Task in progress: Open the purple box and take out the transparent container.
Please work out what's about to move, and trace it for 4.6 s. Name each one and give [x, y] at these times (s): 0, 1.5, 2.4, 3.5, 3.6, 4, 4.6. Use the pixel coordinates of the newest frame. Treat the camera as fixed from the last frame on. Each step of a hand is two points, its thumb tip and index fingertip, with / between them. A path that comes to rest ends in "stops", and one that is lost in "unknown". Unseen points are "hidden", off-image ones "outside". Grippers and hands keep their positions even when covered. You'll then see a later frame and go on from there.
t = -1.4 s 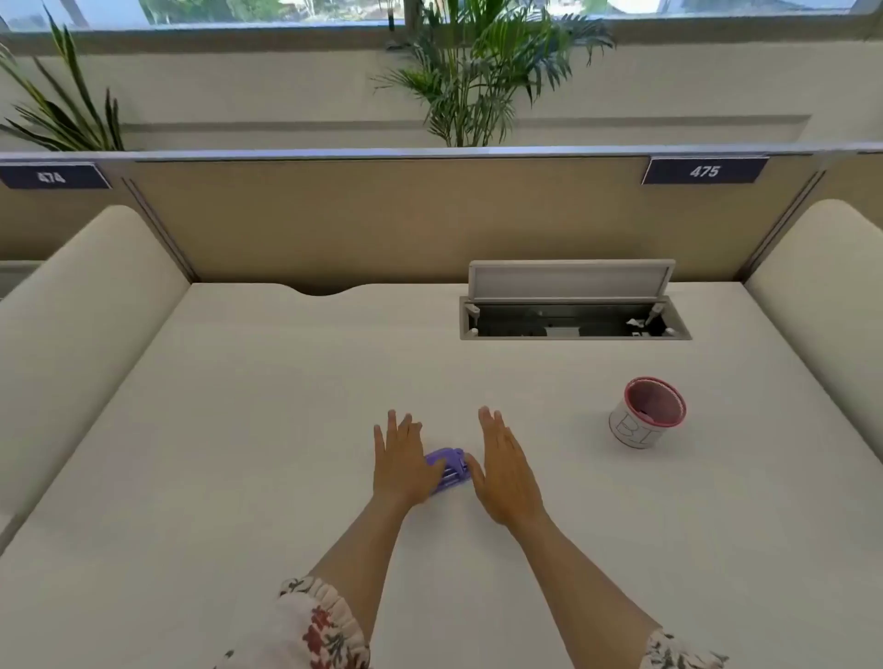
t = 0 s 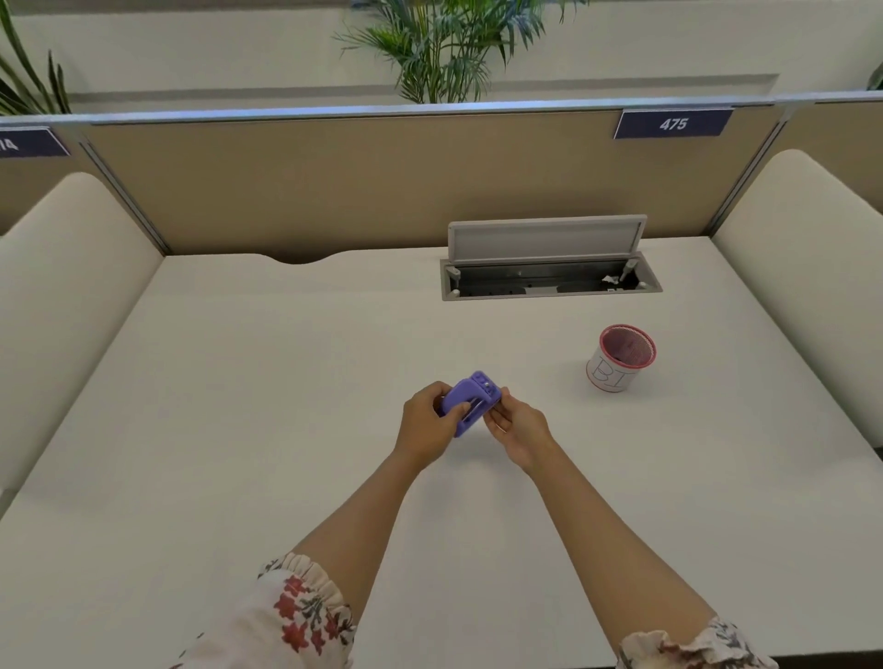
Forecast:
purple hole punch: [470, 401] [491, 395] [495, 378] [507, 372] [510, 371] [520, 373] [533, 421]
transparent plastic tray: hidden hidden hidden [488, 385] [489, 385] [484, 384] [468, 385]
left hand: [463, 405]/[457, 407] [475, 382]/[498, 388] [478, 383]/[494, 381] [476, 383]/[484, 374] [476, 383]/[479, 374] [468, 384]/[469, 373] [453, 387]/[451, 377]
right hand: [501, 392]/[485, 393] [510, 371]/[499, 363] [514, 353]/[503, 348] [518, 355]/[504, 357] [523, 354]/[505, 355] [533, 357]/[515, 361] [537, 417]/[529, 415]

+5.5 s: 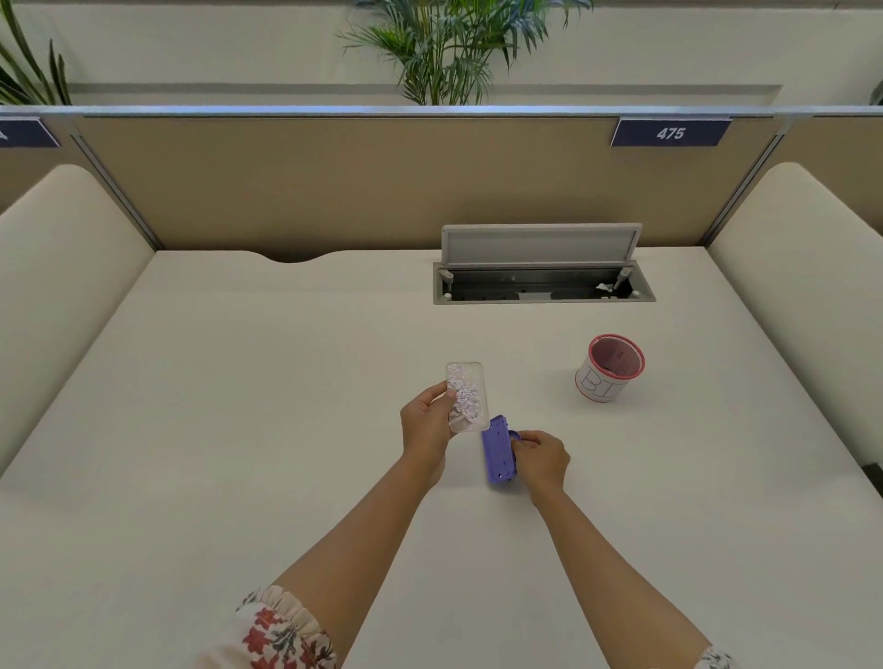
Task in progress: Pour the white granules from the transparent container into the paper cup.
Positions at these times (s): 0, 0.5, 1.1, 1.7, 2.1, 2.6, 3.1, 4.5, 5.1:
transparent plastic tray: [466, 396] [519, 389] [591, 366] [636, 351] [629, 350] [622, 355] [620, 356] [497, 357] [426, 395]
left hand: [456, 396]/[457, 385] [508, 384]/[511, 378] [584, 349]/[578, 347] [609, 391]/[618, 359] [605, 396]/[608, 361] [605, 397]/[609, 361] [608, 400]/[610, 362] [494, 349]/[500, 340] [425, 376]/[435, 378]
right hand: [513, 440]/[514, 439] [563, 372]/[549, 379] [627, 360]/[618, 356] [670, 350]/[673, 345] [652, 347]/[652, 336] [643, 360]/[640, 352] [638, 362]/[637, 354] [514, 384]/[515, 382] [477, 461]/[509, 425]

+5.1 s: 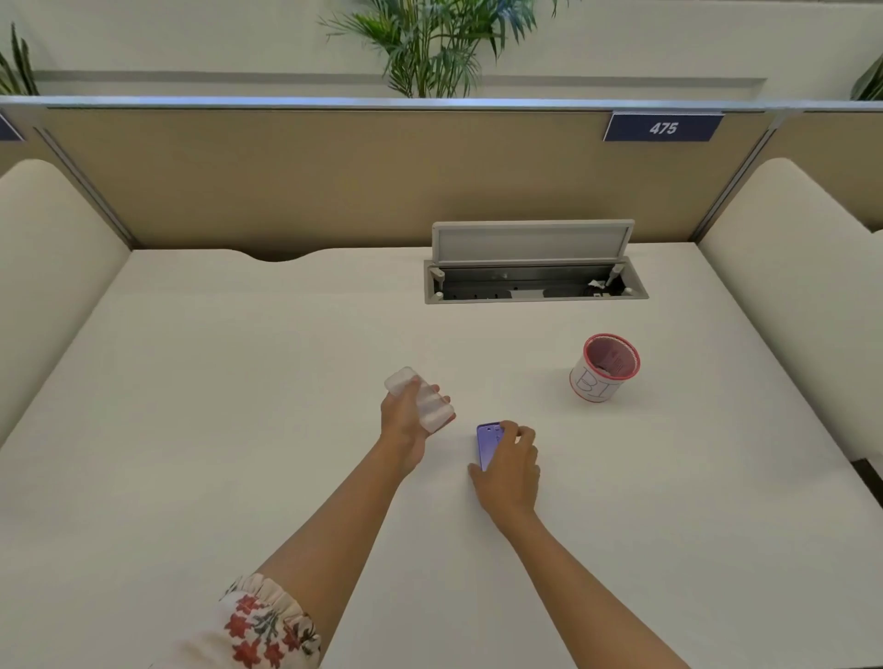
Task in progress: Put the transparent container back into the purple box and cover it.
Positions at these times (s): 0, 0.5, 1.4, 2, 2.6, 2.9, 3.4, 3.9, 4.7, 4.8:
purple hole punch: [491, 447] [499, 422] [454, 413] [461, 410] [467, 416] [464, 426] [465, 428] [472, 430] [448, 390] [444, 387]
left hand: [419, 381]/[429, 383] [389, 384]/[429, 388] [424, 387]/[462, 389] [443, 385]/[473, 388] [452, 383]/[477, 386] [455, 388]/[479, 394] [462, 392]/[481, 397] [468, 409]/[483, 398] [439, 384]/[436, 367] [437, 383]/[432, 366]
right hand: [472, 466]/[504, 429] [491, 422]/[500, 414] [468, 400]/[460, 395] [477, 397]/[478, 389] [492, 381]/[489, 381] [481, 393]/[473, 389] [485, 398]/[477, 394] [489, 401]/[483, 398] [475, 405]/[463, 404] [472, 408]/[460, 403]

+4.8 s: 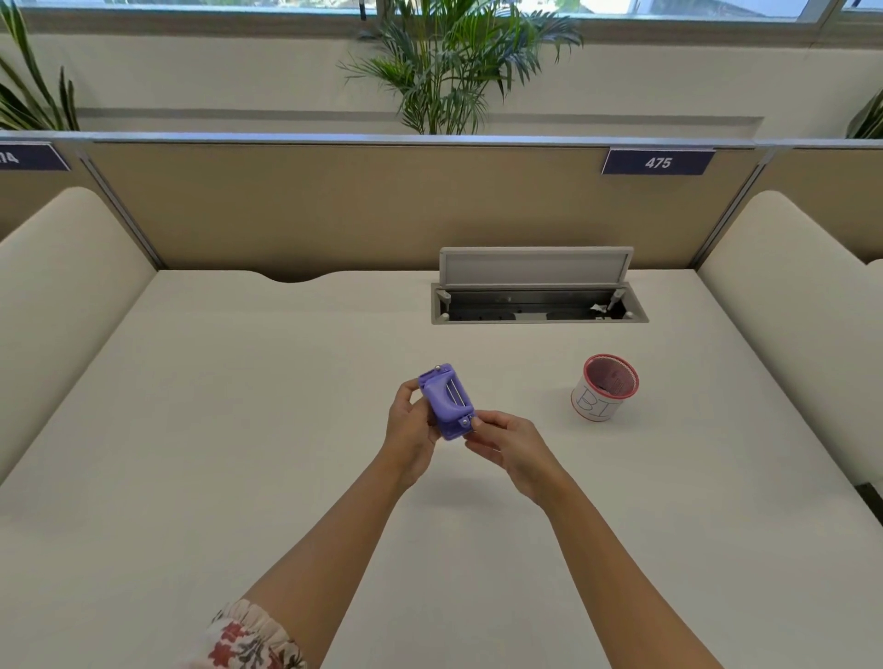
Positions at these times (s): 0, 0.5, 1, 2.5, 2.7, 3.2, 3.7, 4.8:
purple hole punch: [447, 401] [450, 402] [448, 395] [461, 422] [462, 426] [444, 410] [392, 374] [372, 347]
left hand: [440, 396]/[436, 380] [452, 400]/[440, 382] [450, 407]/[432, 388] [450, 414]/[461, 398] [451, 416]/[459, 400] [435, 402]/[435, 389] [395, 378]/[372, 360] [364, 374]/[351, 349]
right hand: [473, 421]/[463, 417] [476, 421]/[472, 415] [472, 415]/[470, 402] [469, 415]/[468, 402] [468, 419]/[471, 404] [455, 400]/[460, 390] [418, 376]/[425, 374] [388, 356]/[393, 346]

